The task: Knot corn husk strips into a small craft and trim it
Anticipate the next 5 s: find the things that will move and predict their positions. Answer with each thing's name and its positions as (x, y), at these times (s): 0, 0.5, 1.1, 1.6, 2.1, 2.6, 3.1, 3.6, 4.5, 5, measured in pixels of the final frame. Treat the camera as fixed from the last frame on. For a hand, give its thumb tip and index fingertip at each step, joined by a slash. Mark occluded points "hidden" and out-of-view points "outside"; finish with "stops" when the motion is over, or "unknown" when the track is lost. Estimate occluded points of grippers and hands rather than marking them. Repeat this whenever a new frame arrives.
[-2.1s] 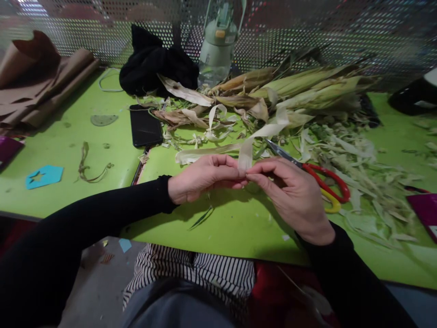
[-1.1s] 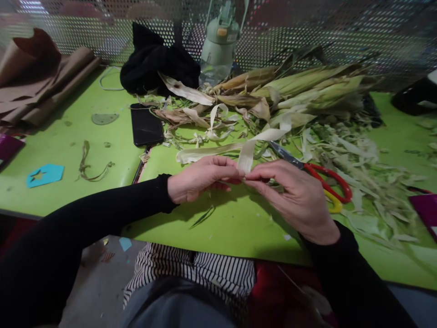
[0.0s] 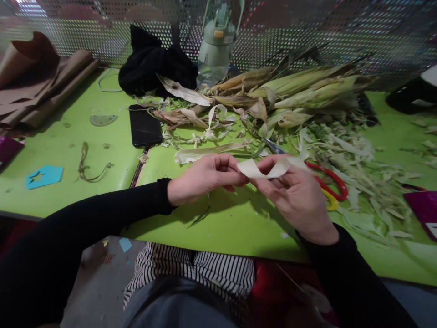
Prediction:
pale corn husk strip: (256, 171) (242, 159) (255, 159) (247, 152) (254, 154) (277, 178) (246, 151) (250, 156) (235, 164) (249, 162)
left hand: (250, 180)/(242, 176) (246, 178)/(243, 177) (256, 182)/(244, 178) (249, 173)/(242, 174) (253, 175)/(242, 176) (258, 182)/(246, 179) (250, 169)/(241, 173) (252, 174)/(242, 172) (262, 175)/(244, 178) (257, 179)/(247, 180)
right hand: (247, 176)/(253, 171) (248, 181)/(246, 180) (251, 176)/(251, 177) (249, 179)/(253, 171) (252, 177)/(255, 178) (253, 178)/(257, 178) (250, 177)/(254, 167) (251, 179)/(248, 180) (251, 179)/(250, 174) (252, 182)/(252, 183)

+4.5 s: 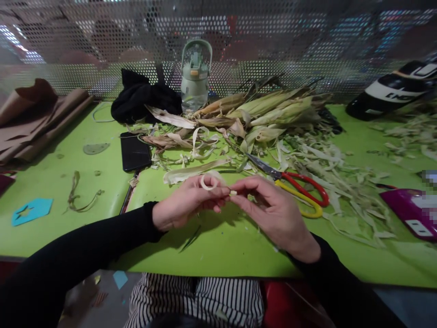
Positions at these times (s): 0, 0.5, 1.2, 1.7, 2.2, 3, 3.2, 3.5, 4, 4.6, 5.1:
pale corn husk strip: (216, 181) (227, 179) (248, 182) (230, 178) (241, 177) (231, 186) (232, 176) (228, 180) (244, 183) (237, 191) (246, 208)
left hand: (238, 190)/(226, 193) (235, 194)/(228, 195) (234, 193)/(229, 194) (228, 189)/(224, 193) (238, 188)/(229, 192) (229, 186)/(220, 191) (229, 182)/(220, 190) (230, 188)/(223, 193) (243, 194)/(232, 193) (228, 189)/(221, 191) (230, 200)/(229, 196)
right hand: (231, 194)/(230, 190) (233, 197)/(232, 198) (232, 190)/(236, 187) (233, 193)/(231, 191) (235, 188)/(237, 189) (230, 193)/(233, 188) (232, 192)/(229, 191) (231, 194)/(229, 194) (234, 188)/(233, 184) (230, 193)/(231, 189) (231, 200)/(227, 200)

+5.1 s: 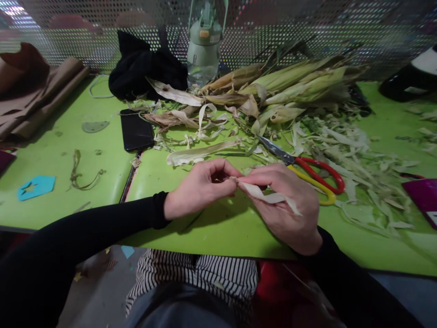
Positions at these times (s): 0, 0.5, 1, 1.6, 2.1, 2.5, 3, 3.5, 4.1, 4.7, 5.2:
pale corn husk strip: (257, 192) (243, 171) (247, 170) (257, 165) (255, 184) (236, 183) (256, 180) (251, 175) (240, 171) (239, 177) (240, 177)
left hand: (240, 183)/(239, 180) (236, 171)/(233, 171) (239, 175)/(234, 177) (251, 179)/(244, 173) (244, 177)/(239, 177) (240, 169)/(239, 169) (252, 173)/(242, 176) (248, 178)/(237, 175) (237, 170)/(236, 171) (235, 174)/(232, 177) (235, 173)/(232, 176)
right hand: (241, 183)/(237, 183) (243, 177)/(243, 173) (240, 181)/(239, 176) (246, 172)/(247, 169) (244, 179)/(239, 177) (239, 180)/(232, 175) (247, 173)/(244, 174) (244, 174)/(245, 173) (239, 176)/(241, 169) (239, 182)/(237, 180) (238, 179)/(241, 181)

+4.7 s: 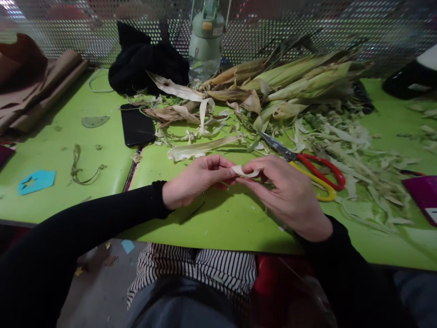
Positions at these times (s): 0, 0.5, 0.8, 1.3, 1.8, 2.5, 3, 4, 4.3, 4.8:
pale corn husk strip: (242, 172) (242, 172) (241, 172) (239, 172) (237, 173) (235, 170) (231, 174) (239, 170) (240, 170) (237, 187)
left hand: (237, 170)/(234, 172) (237, 168)/(234, 171) (237, 168)/(233, 171) (235, 166)/(233, 171) (236, 169)/(230, 173) (236, 167)/(233, 173) (233, 170)/(232, 172) (243, 173)/(239, 167) (245, 169)/(239, 167) (240, 180)/(237, 168)
right hand: (241, 177)/(239, 176) (240, 175)/(243, 177) (234, 177)/(241, 173) (238, 175)/(238, 175) (239, 177)/(237, 180) (237, 175)/(236, 175) (232, 183)/(234, 186) (239, 171)/(242, 172) (241, 175)/(241, 166) (242, 180)/(234, 177)

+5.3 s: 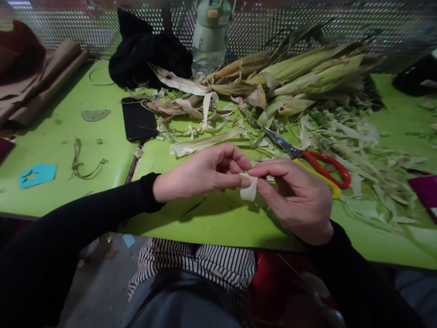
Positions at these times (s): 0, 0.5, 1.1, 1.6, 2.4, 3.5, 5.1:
pale corn husk strip: (249, 187) (245, 175) (251, 171) (253, 170) (244, 170) (250, 160) (239, 154)
left hand: (252, 182)/(246, 171) (237, 174)/(238, 172) (238, 170)/(234, 176) (239, 175)/(243, 172) (231, 169)/(233, 170) (240, 159)/(236, 162) (242, 151)/(237, 155)
right hand: (250, 177)/(246, 175) (245, 176)/(245, 173) (246, 173)/(251, 171) (243, 173)/(257, 172) (243, 171)/(248, 167) (241, 160)/(253, 156) (238, 160)/(242, 138)

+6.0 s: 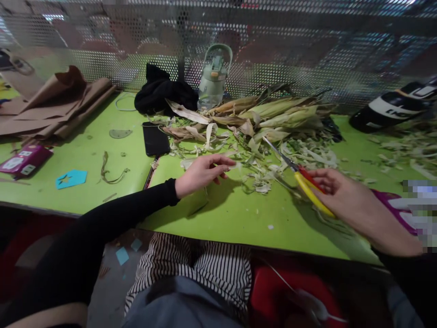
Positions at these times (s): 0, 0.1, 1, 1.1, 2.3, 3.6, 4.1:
pale corn husk strip: (236, 165) (232, 165) (234, 165) (235, 166) (235, 174) (227, 179) (231, 172)
scissors with red and yellow handles: hidden hidden (267, 208) (266, 208) (277, 187) stops
thin green husk strand: (203, 205) (203, 205) (203, 205) (203, 205) (203, 205) (203, 205) (209, 193)
left hand: (229, 167)/(233, 167) (230, 166)/(234, 164) (231, 165)/(231, 150) (231, 166)/(231, 150) (235, 171)/(231, 170) (222, 175)/(222, 175) (201, 168)/(198, 165)

